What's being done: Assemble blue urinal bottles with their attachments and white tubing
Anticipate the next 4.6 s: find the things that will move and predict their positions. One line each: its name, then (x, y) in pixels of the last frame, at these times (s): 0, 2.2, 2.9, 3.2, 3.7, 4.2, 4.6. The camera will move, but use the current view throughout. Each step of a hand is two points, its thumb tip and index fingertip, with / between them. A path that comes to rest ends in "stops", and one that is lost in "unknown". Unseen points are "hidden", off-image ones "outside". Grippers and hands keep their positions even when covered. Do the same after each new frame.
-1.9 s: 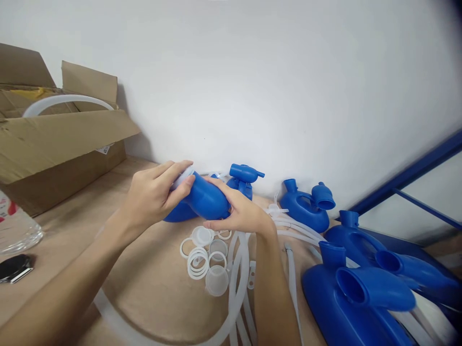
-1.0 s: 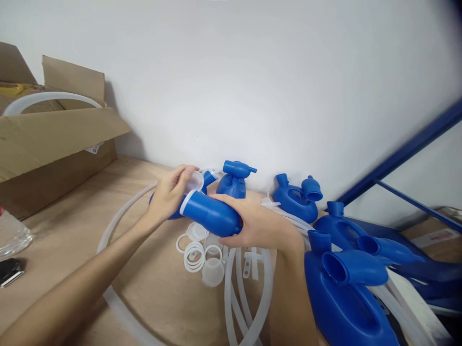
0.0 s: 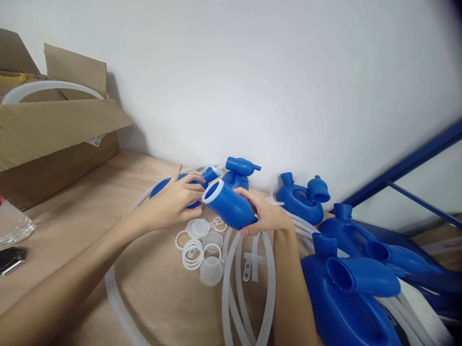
blue funnel attachment: (230, 205) hidden (195, 177) (191, 176) (191, 175) (194, 181) (196, 183)
long white corrugated tube: (124, 317) hidden (124, 310) (122, 310) (114, 317) (150, 322) (161, 312)
left hand: (205, 207)/(207, 209) (219, 217)/(218, 207) (198, 180)/(186, 156) (194, 181)/(181, 152) (192, 173)/(183, 155) (198, 178)/(182, 163) (198, 171)/(186, 166)

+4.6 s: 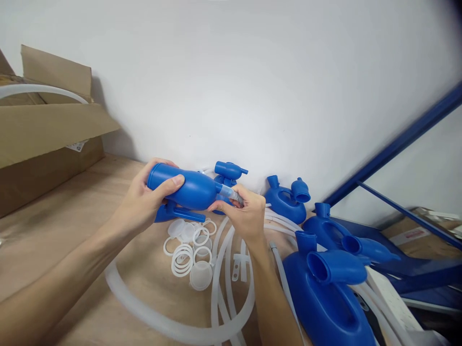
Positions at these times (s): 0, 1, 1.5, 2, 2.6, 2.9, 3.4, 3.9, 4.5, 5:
blue funnel attachment: (184, 186) (160, 167) (185, 180) (186, 181) (185, 180) (187, 182) (192, 201) (183, 192) (180, 176) (174, 181)
long white corrugated tube: (148, 315) (160, 310) (154, 318) (154, 316) (153, 308) (153, 307) (154, 309) (150, 303) stops
blue urinal bottle: (166, 211) (166, 211) (166, 211) (166, 211) (171, 198) (165, 200) (165, 200) (164, 202) (158, 203) (152, 204)
left hand: (185, 175)/(174, 171) (163, 159)/(148, 143) (185, 189)/(185, 172) (191, 195)/(177, 182) (189, 194)/(178, 174) (190, 199)/(178, 174) (183, 186)/(180, 177) (176, 187)/(182, 178) (178, 194)/(178, 180) (181, 198)/(178, 183)
right hand: (205, 197)/(225, 206) (242, 186)/(250, 196) (223, 201)/(218, 190) (218, 205)/(219, 201) (217, 213)/(218, 208) (218, 212)/(218, 207) (218, 212)/(217, 205) (180, 215)/(189, 180) (181, 185)/(183, 169) (199, 182)/(193, 176)

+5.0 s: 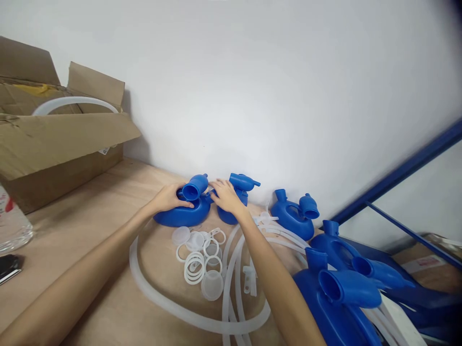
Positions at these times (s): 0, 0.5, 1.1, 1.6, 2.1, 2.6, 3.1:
long white corrugated tube: (166, 305) (166, 305) (165, 307) (165, 304) (163, 304) (147, 313) (135, 328)
right hand: (212, 191)/(207, 185) (205, 194)/(207, 195) (214, 192)/(210, 180) (224, 206)/(214, 189) (227, 202)/(213, 192) (234, 208)/(241, 211) (215, 201)/(221, 207)

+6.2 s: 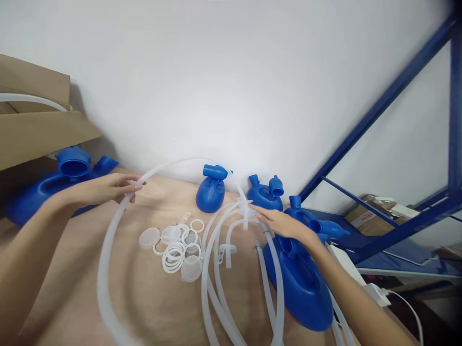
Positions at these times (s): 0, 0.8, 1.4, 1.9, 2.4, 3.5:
long white corrugated tube: (105, 264) (137, 269) (137, 268) (136, 265) (185, 260) (358, 329)
left hand: (149, 188)/(148, 187) (174, 196)/(171, 196) (168, 196)/(166, 195) (164, 183)/(164, 181) (250, 187)/(246, 189) (215, 201)/(210, 186)
right hand: (256, 213)/(248, 204) (276, 247)/(258, 232) (300, 319)/(304, 340) unknown

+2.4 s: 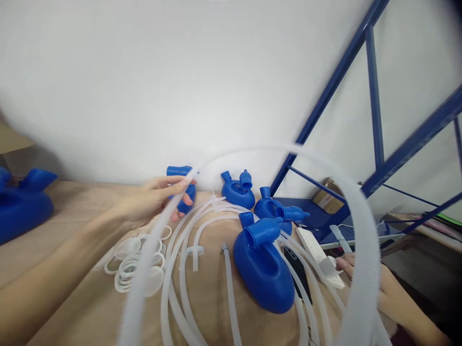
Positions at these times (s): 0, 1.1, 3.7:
blue funnel attachment: (3, 179) (3, 179) (40, 190)
long white corrugated tube: (141, 274) (316, 301) hidden
blue urinal bottle: (18, 211) (18, 211) (22, 221)
blue urinal bottle: (185, 196) (183, 197) (154, 191)
blue funnel attachment: (180, 172) (181, 172) (157, 171)
left hand: (198, 183)/(199, 186) (182, 203)/(177, 189) (37, 196)/(45, 176)
right hand: (341, 266)/(337, 275) (302, 263)/(296, 250) (263, 248)/(256, 221)

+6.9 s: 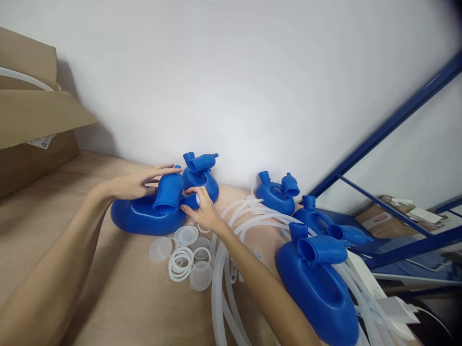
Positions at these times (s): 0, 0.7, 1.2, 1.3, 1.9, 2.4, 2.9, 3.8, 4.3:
blue funnel attachment: (169, 192) (168, 191) (181, 186) (177, 181) (198, 191) (204, 193) (210, 198) (211, 188) (159, 151)
white plastic ring: hidden hidden hidden hidden (229, 193) (229, 194) (232, 191) (233, 182) (174, 137)
left hand: (164, 193)/(178, 168) (165, 211)/(181, 181) (183, 208)/(192, 173) (183, 198)/(184, 167) (206, 202)/(192, 181) (215, 208)/(197, 179) (219, 210)/(202, 183) (219, 203)/(209, 177) (172, 159)/(156, 148)
right hand: (182, 204)/(186, 192) (178, 202)/(181, 190) (192, 194)/(198, 172) (203, 194)/(199, 184) (224, 201)/(221, 181) (228, 206)/(226, 173) (231, 199)/(223, 173) (252, 265)/(238, 255) (222, 231)/(225, 223)

